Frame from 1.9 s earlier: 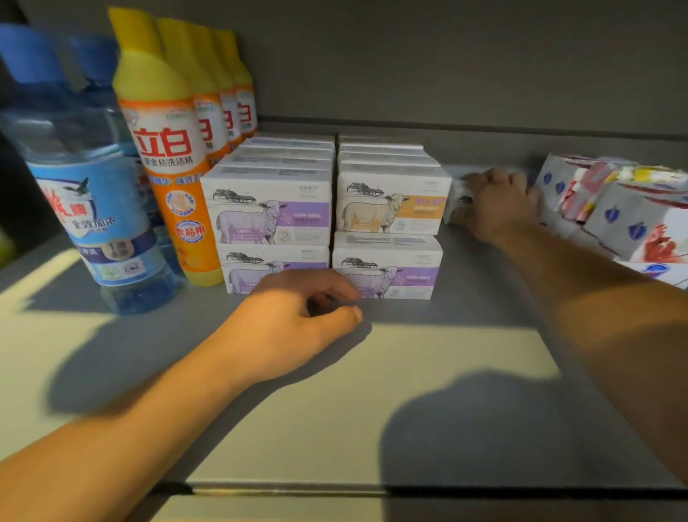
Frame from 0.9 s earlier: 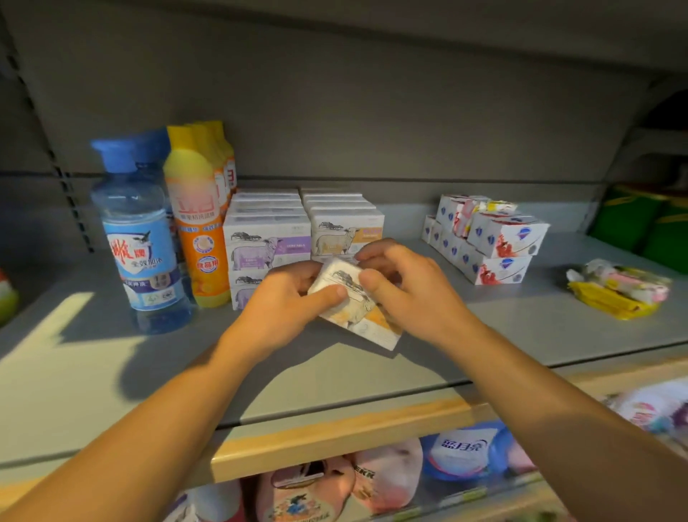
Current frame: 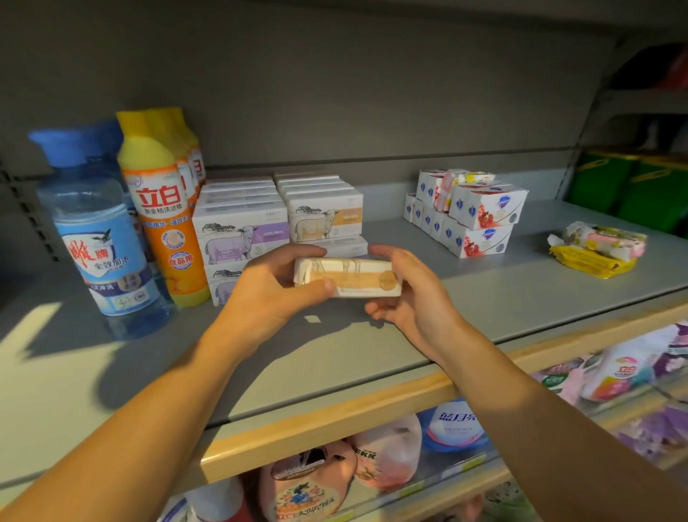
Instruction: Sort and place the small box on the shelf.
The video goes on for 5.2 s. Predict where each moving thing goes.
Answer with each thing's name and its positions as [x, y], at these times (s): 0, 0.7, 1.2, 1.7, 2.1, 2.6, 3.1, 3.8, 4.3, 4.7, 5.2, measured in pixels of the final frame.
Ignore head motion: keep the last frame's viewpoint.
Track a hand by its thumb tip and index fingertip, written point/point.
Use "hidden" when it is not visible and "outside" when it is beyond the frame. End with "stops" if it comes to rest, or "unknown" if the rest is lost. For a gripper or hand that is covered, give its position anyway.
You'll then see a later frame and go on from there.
white and orange sheep soap box: [348, 277] [345, 274] [352, 272] [345, 284] [370, 247] [327, 226] stops
white Safeguard pomegranate soap box: [493, 207] [493, 207] [493, 207] [493, 207] [493, 207] [493, 207] [493, 207] [493, 207] [493, 207] [490, 206] [456, 251]
left hand: [332, 286]/[327, 255] [310, 256]/[316, 279] [323, 267]/[322, 230] [330, 291]/[326, 242] [335, 306]/[330, 283] [347, 325]/[341, 300] [347, 324]/[343, 297] [351, 316]/[345, 300] [439, 290]/[426, 276] [440, 293]/[431, 277] [442, 254]/[431, 241]
right hand: [386, 256]/[364, 253] [379, 258]/[363, 278] [373, 271]/[374, 262] [351, 296]/[356, 253] [383, 259]/[383, 218] [336, 231]/[334, 198] [337, 227]/[349, 208] [376, 242]/[384, 224] [503, 215]/[526, 182] [479, 220]/[505, 183] [457, 257]/[473, 227]

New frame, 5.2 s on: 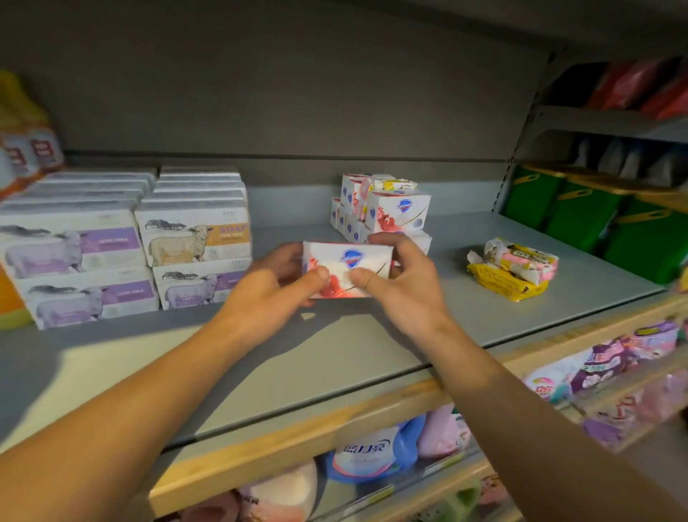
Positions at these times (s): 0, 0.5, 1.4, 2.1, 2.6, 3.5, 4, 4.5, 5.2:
white Safeguard pomegranate soap box: [347, 270] [331, 277] [336, 276] [339, 279] [336, 291] [269, 220] [265, 217] [259, 215] [259, 215]
white Safeguard pomegranate soap box: [414, 242] [414, 242] [414, 242] [414, 242] [414, 242] [414, 242] [414, 242] [414, 242] [395, 262]
left hand: [328, 273]/[323, 256] [303, 250]/[310, 263] [316, 280]/[316, 258] [318, 284]/[318, 254] [297, 341]/[289, 316] [283, 331]/[277, 313] [280, 331]/[281, 304] [284, 329]/[280, 306] [308, 308]/[304, 294]
right hand: [351, 276]/[369, 242] [355, 273]/[357, 259] [353, 297]/[358, 250] [350, 285]/[354, 253] [351, 287]/[346, 257] [285, 225]/[278, 204] [270, 226]/[271, 195] [364, 253]/[363, 231] [404, 262]/[403, 240]

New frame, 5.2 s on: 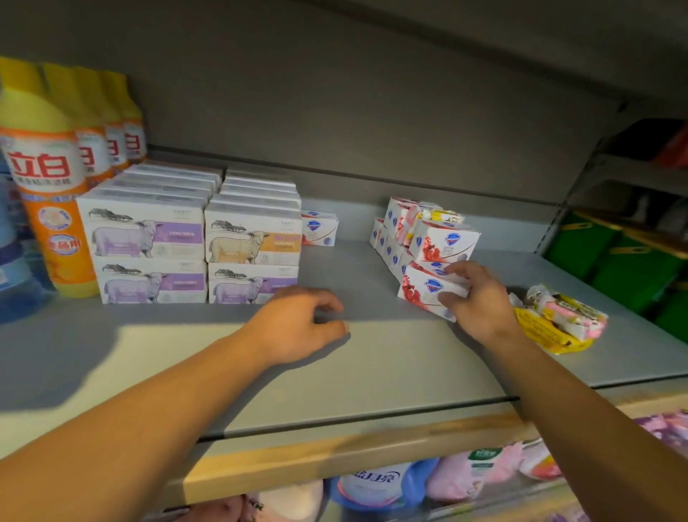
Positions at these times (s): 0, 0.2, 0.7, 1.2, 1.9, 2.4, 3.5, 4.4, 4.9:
white Safeguard pomegranate soap box: [432, 292] [411, 298] [350, 305] [366, 296] [361, 295] [369, 291] [319, 237] stops
left hand: [344, 324]/[341, 310] [345, 309]/[342, 293] [327, 280]/[334, 290] [329, 254]/[330, 304] [337, 286]/[334, 262] [337, 296]/[342, 267] [329, 340]/[328, 323] [328, 336]/[325, 320] [323, 324]/[321, 311]
right hand: [441, 294]/[444, 271] [421, 290]/[422, 278] [377, 321]/[376, 276] [408, 273]/[373, 299] [376, 307]/[387, 270] [379, 302]/[390, 269] [330, 240]/[329, 219] [386, 238]/[391, 221] [435, 250]/[471, 226]

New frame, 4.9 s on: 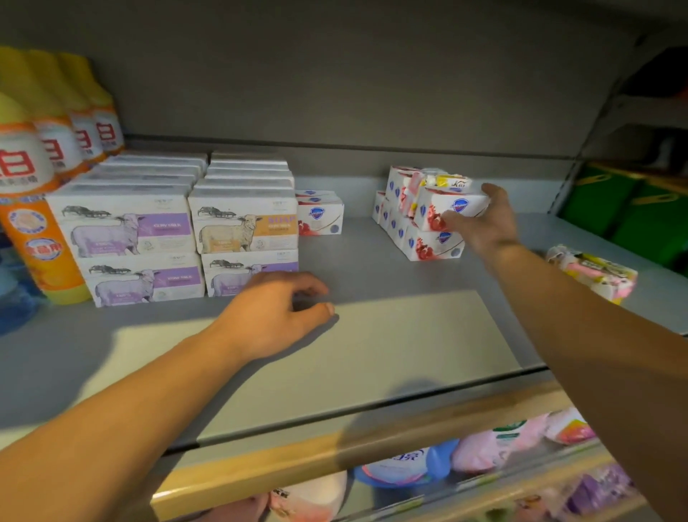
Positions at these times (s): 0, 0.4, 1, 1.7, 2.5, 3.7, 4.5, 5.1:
white Safeguard pomegranate soap box: [455, 210] [397, 251] [320, 281] [323, 281] [338, 281] [376, 280] [320, 225] [321, 225]
left hand: [329, 307]/[326, 293] [322, 273]/[319, 256] [299, 249]/[306, 262] [289, 239]/[297, 274] [309, 275]/[312, 236] [329, 326]/[323, 296] [333, 317]/[325, 301] [330, 317]/[324, 297]
right hand: [443, 218]/[480, 188] [402, 244]/[420, 228] [343, 294]/[356, 249] [363, 265]/[352, 279] [358, 303]/[372, 246] [391, 285]/[393, 246] [333, 232]/[333, 202] [357, 230]/[362, 207]

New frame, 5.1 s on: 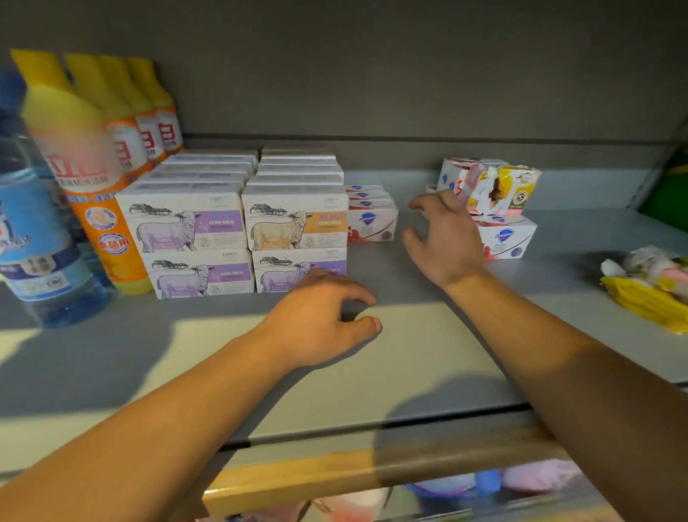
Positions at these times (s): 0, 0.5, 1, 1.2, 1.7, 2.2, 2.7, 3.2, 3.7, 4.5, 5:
white Safeguard pomegranate soap box: [505, 238] [493, 240] [438, 272] [401, 304] [383, 301] [408, 296] [394, 292] [412, 283] [404, 304] [427, 264] [376, 233]
left hand: [380, 319]/[374, 298] [371, 304]/[369, 289] [374, 290]/[368, 267] [375, 283]/[377, 255] [355, 256]/[362, 267] [373, 283]/[376, 273] [358, 258]/[364, 283] [366, 274]/[378, 236] [370, 287]/[363, 249] [386, 336]/[379, 309] [386, 335]/[379, 311]
right hand: [408, 227]/[414, 202] [486, 245]/[521, 217] [461, 266]/[466, 254] [432, 286]/[430, 267] [414, 316]/[424, 264] [474, 257]/[426, 285] [436, 277]/[419, 302] [464, 261]/[449, 235] [423, 309]/[435, 261] [433, 262]/[441, 227] [387, 235]/[389, 206]

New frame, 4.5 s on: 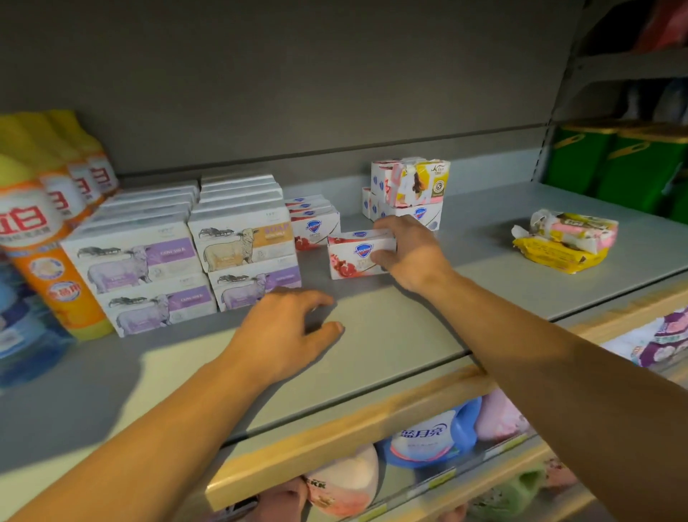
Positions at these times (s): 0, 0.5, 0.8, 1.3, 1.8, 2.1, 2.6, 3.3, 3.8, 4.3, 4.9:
white Safeguard pomegranate soap box: [362, 255] [317, 237] stops
yellow, pink and white wrapped soap bar: [420, 182] [420, 182] [420, 182] [420, 182] [415, 180] [413, 185] [330, 271] [321, 272] [314, 277] [319, 271] [336, 287]
left hand: [341, 324]/[333, 303] [341, 323]/[334, 305] [341, 323]/[335, 299] [339, 321]/[333, 298] [317, 295]/[319, 286] [316, 293]/[314, 280] [314, 271]/[310, 258] [275, 238]/[309, 279] [300, 260]/[296, 298] [303, 263]/[304, 275] [314, 283]/[303, 238]
right hand: [374, 254]/[375, 223] [331, 239]/[329, 212] [328, 238]/[326, 211] [330, 235]/[336, 197] [417, 190]/[428, 154] [422, 194]/[430, 166] [332, 277]/[334, 248] [346, 270]/[347, 261] [348, 258]/[337, 287] [341, 276]/[338, 263] [347, 286]/[356, 236]

